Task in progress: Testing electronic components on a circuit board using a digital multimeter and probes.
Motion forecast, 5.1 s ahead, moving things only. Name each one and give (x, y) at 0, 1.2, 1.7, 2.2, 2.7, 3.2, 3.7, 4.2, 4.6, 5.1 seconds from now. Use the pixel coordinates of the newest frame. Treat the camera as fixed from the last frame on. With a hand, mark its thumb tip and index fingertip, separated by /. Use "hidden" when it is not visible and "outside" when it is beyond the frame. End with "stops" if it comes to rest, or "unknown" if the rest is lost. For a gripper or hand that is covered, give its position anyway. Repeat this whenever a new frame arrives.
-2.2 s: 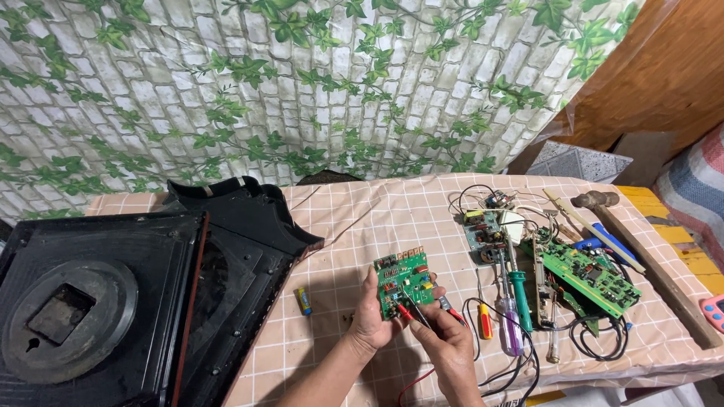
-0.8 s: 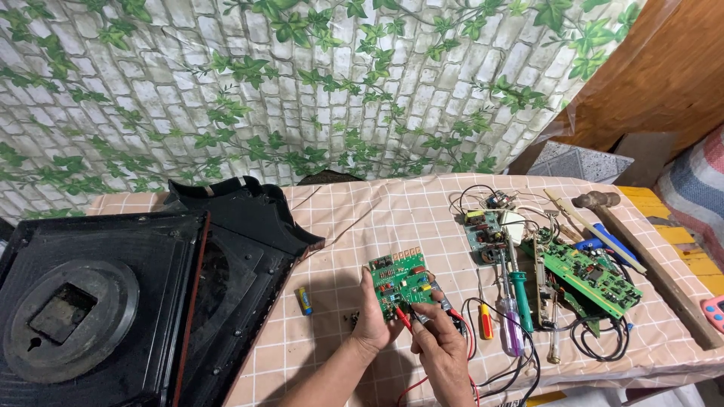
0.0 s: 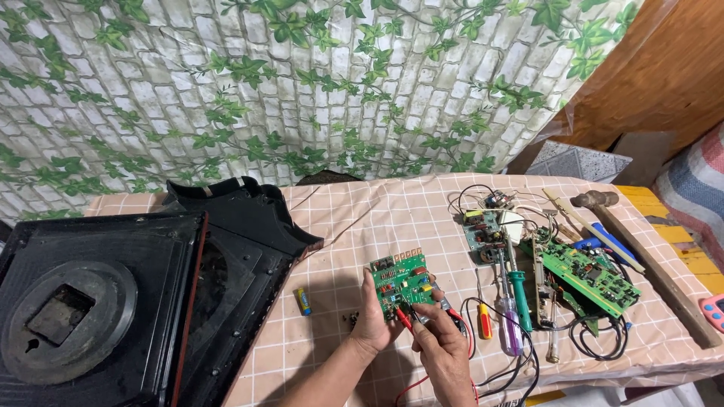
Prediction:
small green circuit board: (402, 283) (401, 282) (377, 266) (379, 267) (382, 269) (389, 268) (391, 267) (378, 262) (381, 265) (384, 267)
red and black test probes: (411, 318) (410, 318) (468, 310) (464, 310) (447, 288) (434, 302) (433, 300) (461, 296) (467, 312) (460, 312)
left hand: (365, 270)/(430, 277) (364, 270)/(425, 273) (341, 259)/(396, 251) (346, 257)/(391, 247) (351, 259)/(396, 248) (358, 258)/(402, 245) (360, 255)/(401, 242) (348, 254)/(390, 241) (347, 259)/(398, 249) (353, 258)/(403, 251)
right hand: (417, 325)/(412, 307) (415, 323)/(411, 306) (476, 318)/(476, 297) (457, 317)/(464, 309) (441, 298)/(449, 308) (431, 306)/(446, 310) (430, 304)/(446, 310) (462, 296)/(479, 320) (471, 321)/(463, 323) (445, 319)/(457, 332)

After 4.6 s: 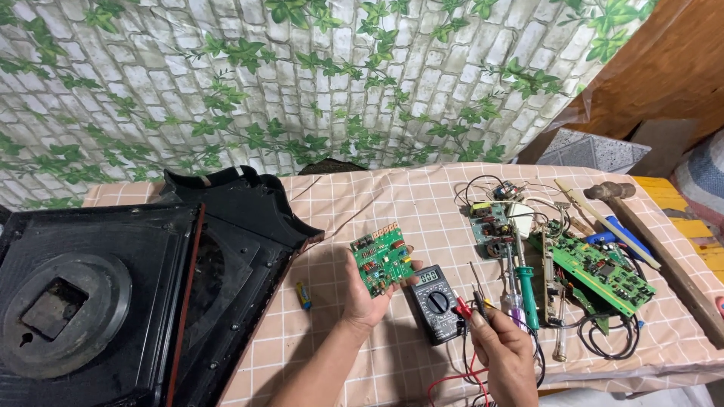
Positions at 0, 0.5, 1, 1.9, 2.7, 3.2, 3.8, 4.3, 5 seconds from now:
red and black test probes: (472, 308) (464, 307) (433, 297) (444, 310) (392, 314) stops
left hand: (347, 252)/(400, 243) (353, 252)/(406, 244) (354, 253)/(405, 245) (351, 254)/(406, 246) (349, 257)/(412, 255) stops
right hand: (475, 318)/(467, 319) (448, 314)/(460, 328) (435, 302)/(448, 309) (456, 315)/(446, 326) (397, 318)/(393, 329) (391, 323)/(393, 297) stops

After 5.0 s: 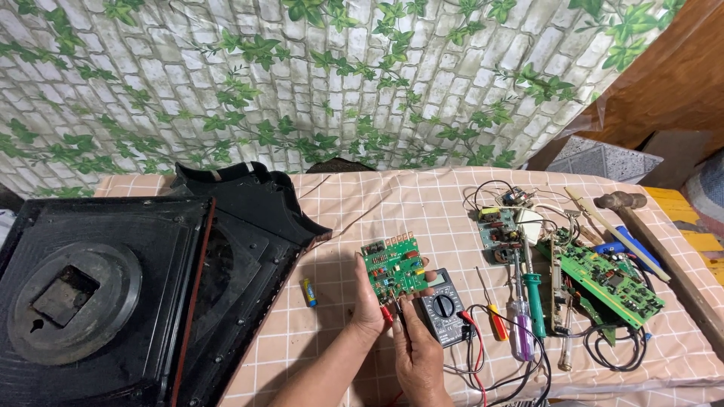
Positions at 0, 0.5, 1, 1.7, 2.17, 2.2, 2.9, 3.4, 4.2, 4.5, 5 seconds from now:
red and black test probes: (393, 314) (393, 313) (397, 316) (403, 306) (404, 305) (404, 305) (442, 301) (435, 295) (460, 293) (415, 314) (404, 304)
right hand: (395, 327)/(404, 300) (396, 329)/(401, 303) (394, 329)/(404, 302) (402, 323)/(410, 297) (402, 320)/(410, 295) (402, 320)/(410, 294) (444, 308)/(448, 307) (441, 303)/(453, 309) (462, 297)/(480, 329) (417, 319)/(419, 339) (405, 310)/(400, 298)

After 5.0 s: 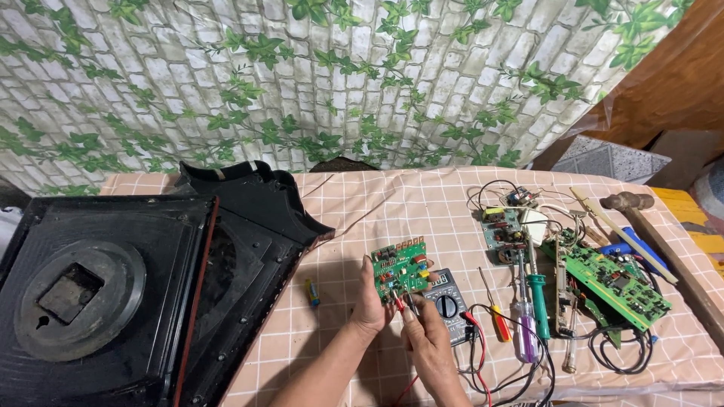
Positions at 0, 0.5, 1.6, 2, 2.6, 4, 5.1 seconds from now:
small green circuit board: (400, 269) (400, 272) (400, 272) (402, 275) (404, 275) (411, 277) (415, 281)
left hand: (366, 258)/(424, 259) (369, 256)/(396, 255) (366, 256)/(421, 255) (369, 255)/(401, 255) (370, 257)/(426, 257) (377, 253)/(432, 260) (384, 256)/(427, 265)
right hand: (407, 312)/(402, 299) (399, 311)/(389, 323) (398, 310)/(386, 320) (399, 310)/(384, 319) (401, 311)/(387, 320) (408, 313)/(412, 334) (411, 311)/(416, 335)

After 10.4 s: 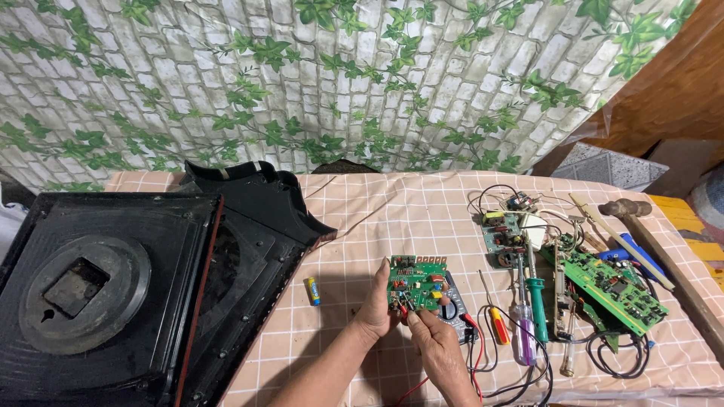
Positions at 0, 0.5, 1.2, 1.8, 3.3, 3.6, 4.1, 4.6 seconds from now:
right hand: (410, 315)/(417, 339) (413, 317)/(406, 335) (421, 307)/(415, 333) (421, 308)/(427, 334) stops

